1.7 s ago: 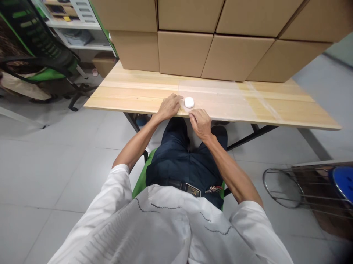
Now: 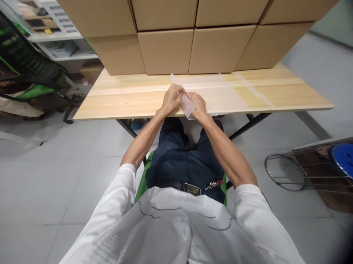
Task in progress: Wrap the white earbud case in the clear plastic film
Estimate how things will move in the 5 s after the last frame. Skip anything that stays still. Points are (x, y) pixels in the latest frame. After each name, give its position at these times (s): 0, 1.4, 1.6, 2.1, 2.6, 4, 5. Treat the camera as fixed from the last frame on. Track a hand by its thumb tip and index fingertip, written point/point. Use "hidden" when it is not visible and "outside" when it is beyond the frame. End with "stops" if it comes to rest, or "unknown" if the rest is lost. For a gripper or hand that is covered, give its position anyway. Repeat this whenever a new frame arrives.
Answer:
left hand: (186, 93)/(187, 92) (194, 101)/(191, 88) (187, 98)/(187, 86) (175, 100)/(183, 96) (177, 101)/(185, 95) stops
right hand: (179, 95)/(180, 99) (182, 99)/(179, 97) (184, 100)/(179, 97) (187, 102)/(179, 97) (187, 101)/(180, 100) (187, 104)/(181, 99) (185, 99)/(183, 98)

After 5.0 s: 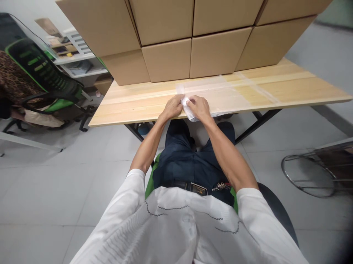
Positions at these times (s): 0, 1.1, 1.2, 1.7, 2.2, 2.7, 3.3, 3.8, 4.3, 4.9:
white earbud case: (185, 101) (185, 101) (185, 101) (185, 102) (185, 103) (183, 101) (182, 100) (184, 99) (192, 98) (193, 100)
left hand: (182, 104)/(186, 97) (181, 103)/(187, 96) (181, 104)/(187, 99) (179, 106)/(188, 100) (181, 105)/(190, 101) (177, 104)/(184, 95) (176, 102)/(178, 104) (179, 102)/(182, 102) (193, 96)/(195, 93) (199, 99)/(198, 94)
right hand: (188, 102)/(186, 101) (190, 100)/(188, 101) (190, 100)/(188, 101) (191, 94)/(188, 93) (187, 97)/(183, 97) (188, 101)/(182, 100) (188, 103)/(181, 101) (189, 102)/(184, 104) (190, 104)/(190, 105) (202, 106)/(202, 111)

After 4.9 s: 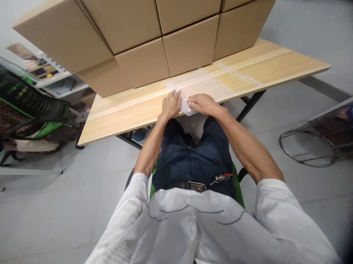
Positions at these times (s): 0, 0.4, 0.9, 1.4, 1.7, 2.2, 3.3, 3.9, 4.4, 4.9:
white earbud case: (178, 98) (179, 99) (180, 101) (180, 104) (178, 106) (180, 108) (186, 107) (186, 105) (186, 105) (189, 103)
clear plastic film: (196, 89) (197, 89) (196, 90) (190, 93) (187, 96) (186, 98) (187, 97) (185, 96) (187, 96) (189, 95)
left hand: (183, 97)/(182, 91) (182, 98)/(183, 91) (184, 95)/(183, 92) (181, 99)/(178, 101) (182, 109)/(177, 107) (185, 112)/(177, 109) (190, 111)/(184, 105) (176, 108)/(177, 108) (183, 111)/(182, 100) (188, 106)/(188, 103)
right hand: (187, 103)/(189, 108) (181, 107)/(178, 103) (186, 110)/(181, 109) (192, 109)/(186, 109) (203, 97)/(198, 102) (205, 90)/(205, 94) (189, 110)/(183, 104) (193, 110)/(189, 105) (197, 106)/(191, 106) unknown

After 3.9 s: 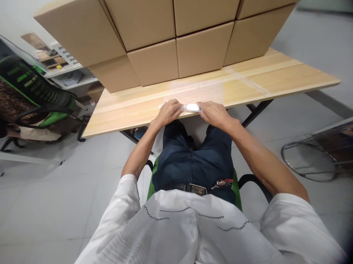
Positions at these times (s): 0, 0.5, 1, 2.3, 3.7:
left hand: (182, 109)/(183, 109) (189, 112)/(188, 102) (194, 107)/(195, 105) (193, 99)/(190, 104) (191, 104)/(192, 102)

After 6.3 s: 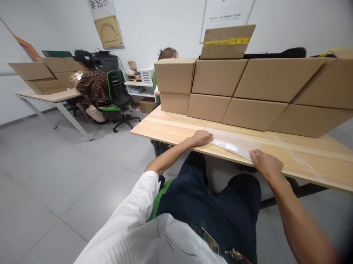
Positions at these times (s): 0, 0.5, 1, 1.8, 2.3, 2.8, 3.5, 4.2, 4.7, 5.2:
white earbud case: (232, 147) (231, 146) (231, 148) (234, 145) (234, 145) (235, 146) (231, 143) (231, 144) (233, 139) (232, 140)
left hand: (212, 138)/(210, 140) (217, 140)/(221, 138) (227, 148)/(230, 146) (230, 147)/(227, 146) (231, 142)/(226, 146) (228, 140)/(224, 142) (224, 139)/(224, 136) (228, 145)/(227, 143) (231, 136)/(225, 139) (229, 134)/(223, 135)
right hand: (252, 151)/(250, 156) (246, 149)/(242, 145) (232, 150)/(228, 144) (237, 148)/(235, 147) (238, 144)/(237, 148) unknown

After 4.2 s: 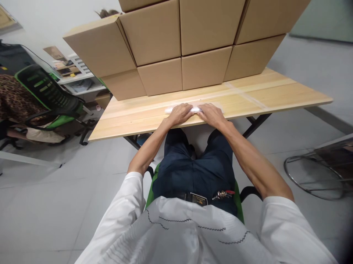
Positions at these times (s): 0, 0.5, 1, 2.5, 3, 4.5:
left hand: (192, 112)/(192, 110) (192, 102)/(190, 107) (191, 101)/(187, 104) (175, 103)/(177, 105) (198, 103)/(198, 98) (190, 110)/(186, 104)
right hand: (198, 113)/(196, 108) (200, 103)/(201, 105) (202, 101)/(207, 104) (192, 110)/(190, 104) (192, 109)/(191, 103) (199, 111)/(204, 105)

